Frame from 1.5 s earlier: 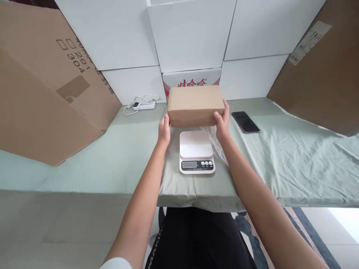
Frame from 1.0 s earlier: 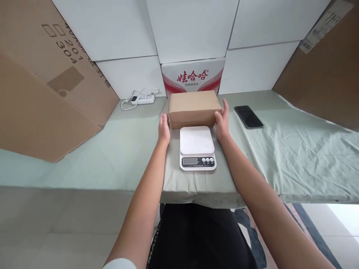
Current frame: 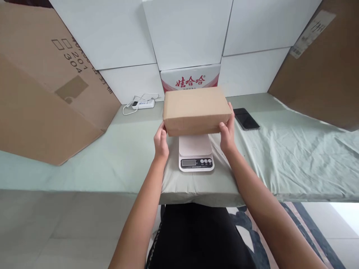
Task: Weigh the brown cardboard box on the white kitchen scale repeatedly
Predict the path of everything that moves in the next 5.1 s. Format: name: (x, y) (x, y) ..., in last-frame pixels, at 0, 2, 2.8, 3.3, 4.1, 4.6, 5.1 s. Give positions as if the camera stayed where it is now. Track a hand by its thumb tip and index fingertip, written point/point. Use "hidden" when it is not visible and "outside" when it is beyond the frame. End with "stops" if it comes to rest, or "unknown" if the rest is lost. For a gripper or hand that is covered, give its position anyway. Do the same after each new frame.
small brown cardboard box: (196, 112) (195, 114) (195, 114) (195, 114) (191, 106) (198, 124) (199, 125)
left hand: (162, 129)/(169, 120) (153, 116)/(161, 118) (153, 122)/(155, 128) (151, 117)/(158, 127) (158, 117)/(171, 114) (161, 140)/(173, 127) (161, 141)/(172, 128)

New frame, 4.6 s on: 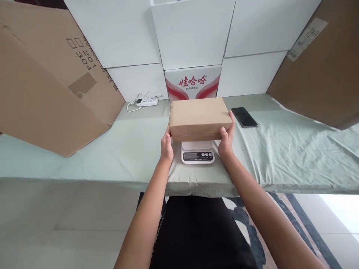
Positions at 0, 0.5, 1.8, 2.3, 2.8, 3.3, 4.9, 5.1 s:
small brown cardboard box: (200, 120) (200, 121) (199, 108) (196, 110) (196, 111) (196, 111) (196, 110) (195, 105)
left hand: (166, 132)/(176, 122) (166, 133)/(176, 123) (168, 110)/(178, 110) (170, 114)/(177, 115) stops
right hand: (221, 127)/(227, 110) (223, 127)/(227, 112) (217, 109)/(219, 99) (212, 113)/(216, 105) (215, 113)/(218, 106) (215, 114)/(217, 108) (212, 111)/(213, 105) (212, 110)/(215, 101)

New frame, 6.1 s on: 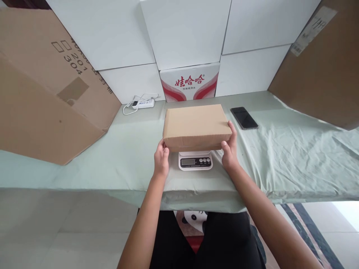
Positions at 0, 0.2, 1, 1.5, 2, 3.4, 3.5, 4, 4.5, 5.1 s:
small brown cardboard box: (197, 128) (197, 127) (193, 111) (192, 112) (192, 112) (200, 129) (199, 130) (199, 128) (197, 101) (195, 111)
left hand: (165, 147)/(168, 136) (164, 144)/(170, 136) (168, 117)/(172, 121) (166, 117)/(171, 118) unknown
right hand: (221, 142)/(227, 120) (228, 136)/(223, 119) (210, 114)/(214, 100) (212, 113)/(216, 100) (213, 113)/(215, 102) (223, 141)/(227, 122) (223, 142)/(227, 123) (227, 139)/(232, 119) (226, 114)/(229, 92) (214, 113)/(217, 101)

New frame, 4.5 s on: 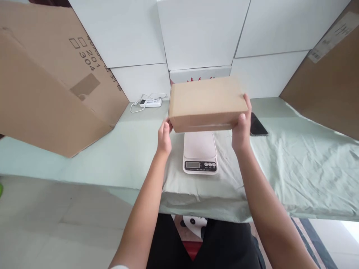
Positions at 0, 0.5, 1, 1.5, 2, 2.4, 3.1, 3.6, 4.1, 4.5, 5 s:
small brown cardboard box: (208, 105) (203, 114) (203, 116) (203, 116) (203, 116) (203, 111) (207, 133) (202, 113) (204, 115) stops
left hand: (165, 124)/(177, 117) (177, 121)/(181, 119) (176, 120)/(181, 119) (172, 119)/(178, 117) (175, 120)/(182, 119) (175, 130)/(180, 120) (171, 150)/(177, 137) (176, 120)/(180, 118) (178, 120)/(181, 119) (178, 120)/(183, 120) (179, 120)/(183, 120)
right hand: (237, 120)/(241, 98) (223, 118)/(227, 105) (223, 118)/(227, 106) (226, 118)/(230, 105) (224, 117)/(224, 108) (228, 122)/(232, 102) (236, 147)/(238, 126) (223, 116)/(226, 101) (226, 117)/(230, 106) (222, 121)/(225, 109) (222, 120)/(224, 109)

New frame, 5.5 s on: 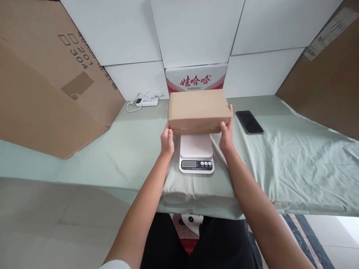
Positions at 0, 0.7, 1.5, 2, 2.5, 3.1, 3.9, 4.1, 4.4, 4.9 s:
small brown cardboard box: (199, 112) (202, 130) (198, 113) (198, 114) (198, 114) (198, 110) (201, 119) (206, 130) (206, 130) (207, 114)
left hand: (170, 129)/(176, 120) (168, 146)/(174, 134) (172, 119)/(179, 119) (162, 116)/(164, 115) (168, 116)/(174, 116) (171, 118)/(177, 117) (170, 135)/(175, 128) (173, 147)/(179, 136) (172, 146)/(176, 134) (167, 129)/(175, 121)
right hand: (221, 122)/(227, 105) (231, 144)/(236, 125) (215, 117)/(216, 108) (228, 117)/(234, 110) (221, 117)/(223, 111) (217, 116)/(216, 106) (226, 130)/(223, 116) (233, 143)/(231, 129) (234, 143)/(234, 128) unknown

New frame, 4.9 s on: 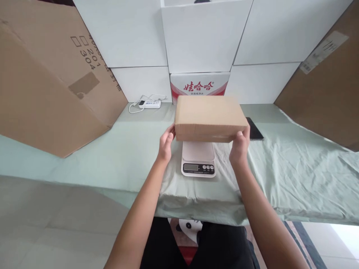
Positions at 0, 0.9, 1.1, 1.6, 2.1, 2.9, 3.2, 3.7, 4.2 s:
small brown cardboard box: (210, 119) (200, 118) (200, 118) (200, 118) (200, 118) (201, 118) (201, 109) (205, 134) (204, 134)
left hand: (171, 131)/(178, 124) (175, 120)/(177, 121) stops

